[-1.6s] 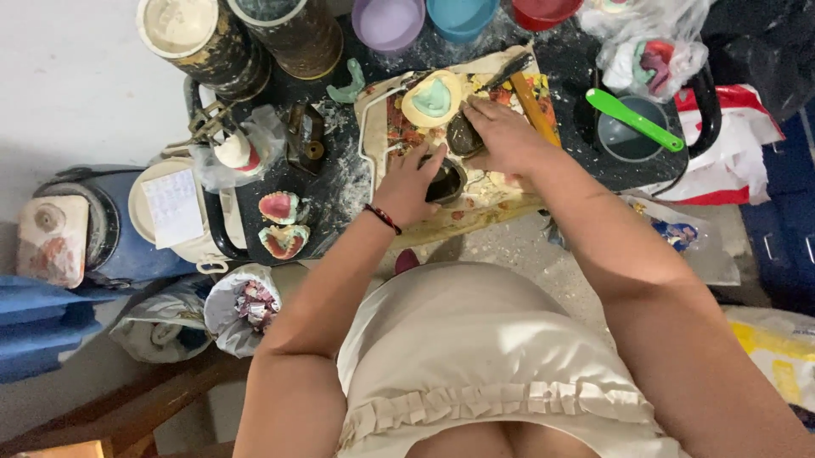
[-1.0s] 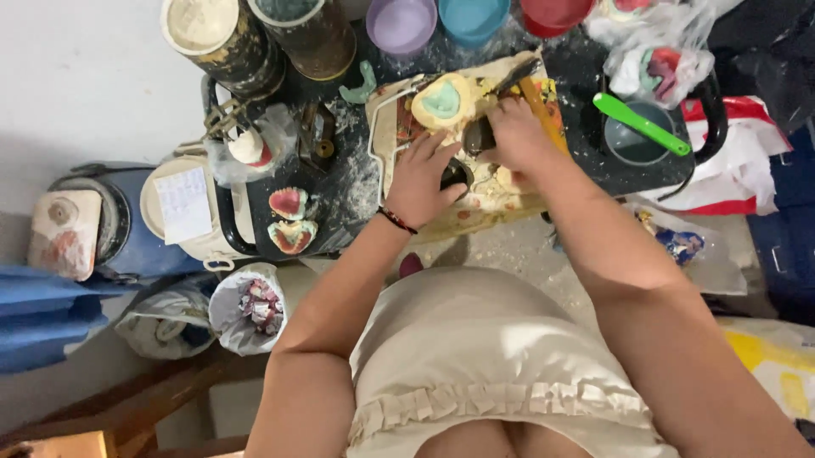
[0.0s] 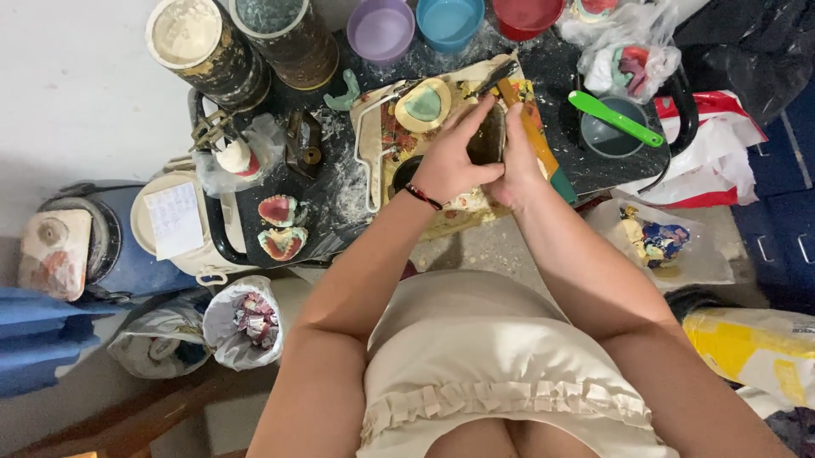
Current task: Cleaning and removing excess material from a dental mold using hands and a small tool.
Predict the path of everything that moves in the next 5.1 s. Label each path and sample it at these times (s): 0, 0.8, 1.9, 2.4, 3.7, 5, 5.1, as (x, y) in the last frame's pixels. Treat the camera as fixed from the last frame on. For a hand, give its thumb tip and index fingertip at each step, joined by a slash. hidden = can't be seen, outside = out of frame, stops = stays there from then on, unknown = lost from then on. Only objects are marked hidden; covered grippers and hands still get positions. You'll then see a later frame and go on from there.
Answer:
flat brass flask lid: (488, 135) (473, 136) (433, 180) (417, 174) (417, 174) (406, 184) (405, 185)
brass dental flask body: (413, 177) (413, 177) (430, 185) (414, 181) (414, 181) (405, 191) (404, 192)
dark metal flask clamp: (303, 142) (303, 142) (303, 142) (303, 142) (305, 137) (351, 177) (332, 178)
left hand: (504, 167)/(494, 92) (498, 177)/(467, 101) (422, 203)/(434, 153) (476, 223)/(482, 170) (298, 137)/(298, 133) (341, 183)/(349, 174) (329, 187)/(340, 176)
right hand: (517, 104)/(474, 109) (497, 123)/(472, 130) (483, 151)/(479, 125) (483, 146)/(483, 124) (312, 164)/(318, 143) (373, 190)/(364, 179) (397, 193)/(386, 160)

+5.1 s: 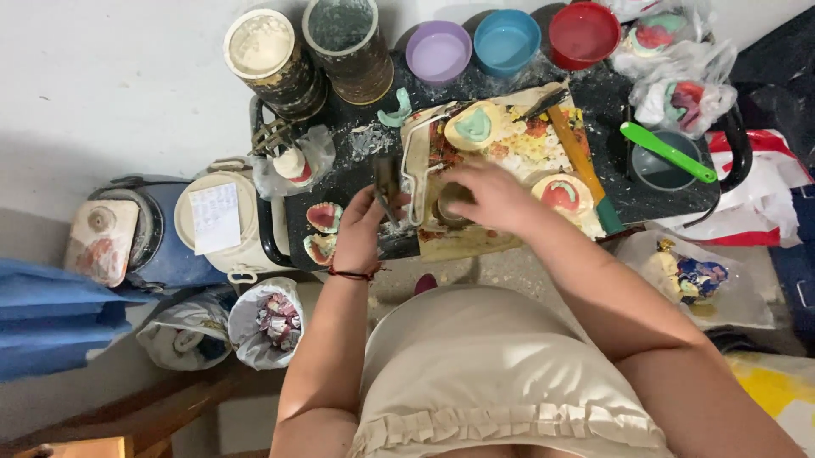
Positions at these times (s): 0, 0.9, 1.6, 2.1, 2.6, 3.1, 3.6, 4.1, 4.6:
flat brass flask lid: (455, 200) (477, 203) (469, 210) (454, 210) (458, 215) (461, 219) (465, 223) (463, 224) (467, 214)
brass dental flask body: (455, 206) (476, 210) (465, 215) (454, 215) (446, 211) (453, 220) (460, 228) (459, 228) (462, 218)
dark metal flask clamp: (386, 188) (456, 198) (462, 210) (456, 209) (454, 214) (452, 218) (450, 222) (453, 224) (457, 215)
left hand: (382, 196)/(392, 187) (471, 214)/(447, 179) (463, 244)/(464, 175) (471, 238)/(466, 178) (465, 242)/(464, 182) (464, 234)/(468, 195) (465, 241)/(459, 179) (473, 241)/(469, 181) (468, 244)/(467, 182)
right hand: (446, 207)/(437, 175) (483, 241)/(484, 176) (472, 243)/(470, 182) (468, 261)/(470, 249) (433, 260)/(451, 241) (411, 223)/(438, 226) (452, 218)/(442, 198) (427, 200)/(426, 191) (467, 209)/(483, 191)

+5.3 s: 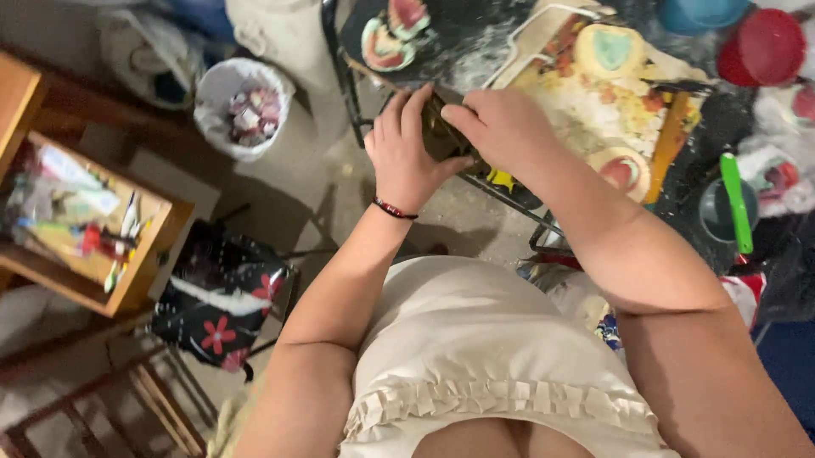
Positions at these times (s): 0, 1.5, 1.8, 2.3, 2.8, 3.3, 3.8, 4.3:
plaster mold with green center: (610, 52) (610, 52) (610, 52) (610, 52) (619, 49) (619, 307) (605, 316) (605, 316)
left hand: (470, 158)/(426, 90) (390, 217)/(383, 204) (450, 209)/(448, 190) (598, 116)/(611, 91) (649, 74)/(719, 10) (706, 362)/(802, 364) (672, 336)/(684, 313) (617, 234)/(614, 220)
right hand: (446, 109)/(477, 139) (453, 158)/(451, 155) (518, 231)/(508, 222) (628, 179)/(664, 148) (682, 222)/(697, 200) (712, 345)/(726, 344) (638, 370)/(639, 368) (677, 287)/(671, 292)

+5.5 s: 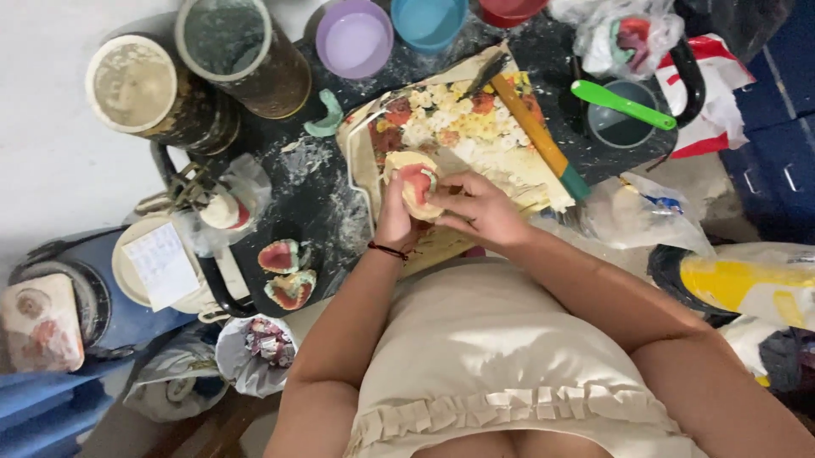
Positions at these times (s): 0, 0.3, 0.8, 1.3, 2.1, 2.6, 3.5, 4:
plaster mold with pink denture: (415, 186) (445, 181) (460, 180) (426, 173) (447, 174) stops
small dark-handled knife: (573, 84) (573, 84) (573, 84) (573, 84) (522, 140) (489, 176) (464, 171) (464, 166)
left hand: (406, 166)/(425, 160) (428, 157)/(469, 165) (458, 158)/(433, 157) (424, 158)/(410, 152) (459, 197)/(427, 146) (458, 202)/(429, 153) (451, 193)/(424, 155) (447, 204)/(427, 157)
right hand: (437, 218)/(431, 195) (463, 209)/(458, 205) (512, 138)/(511, 150) (502, 174)/(492, 157) (532, 97)/(559, 51) (499, 198)/(499, 177) (489, 181)/(489, 188) (490, 169)/(490, 172)

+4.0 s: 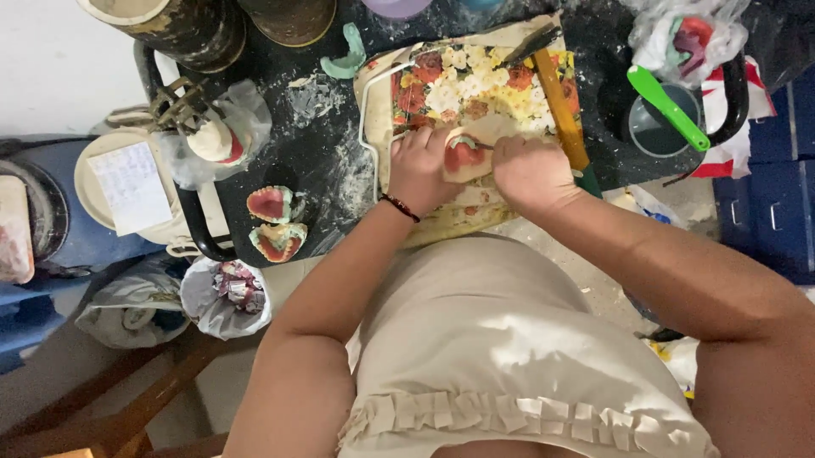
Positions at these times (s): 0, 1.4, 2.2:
plaster mold with pink denture: (466, 156) (469, 158) (481, 145)
left hand: (460, 183)/(449, 129) (462, 189)/(455, 126) (468, 109)/(455, 104)
right hand: (513, 156)/(512, 158) (512, 150)/(511, 115) (541, 139)/(543, 160)

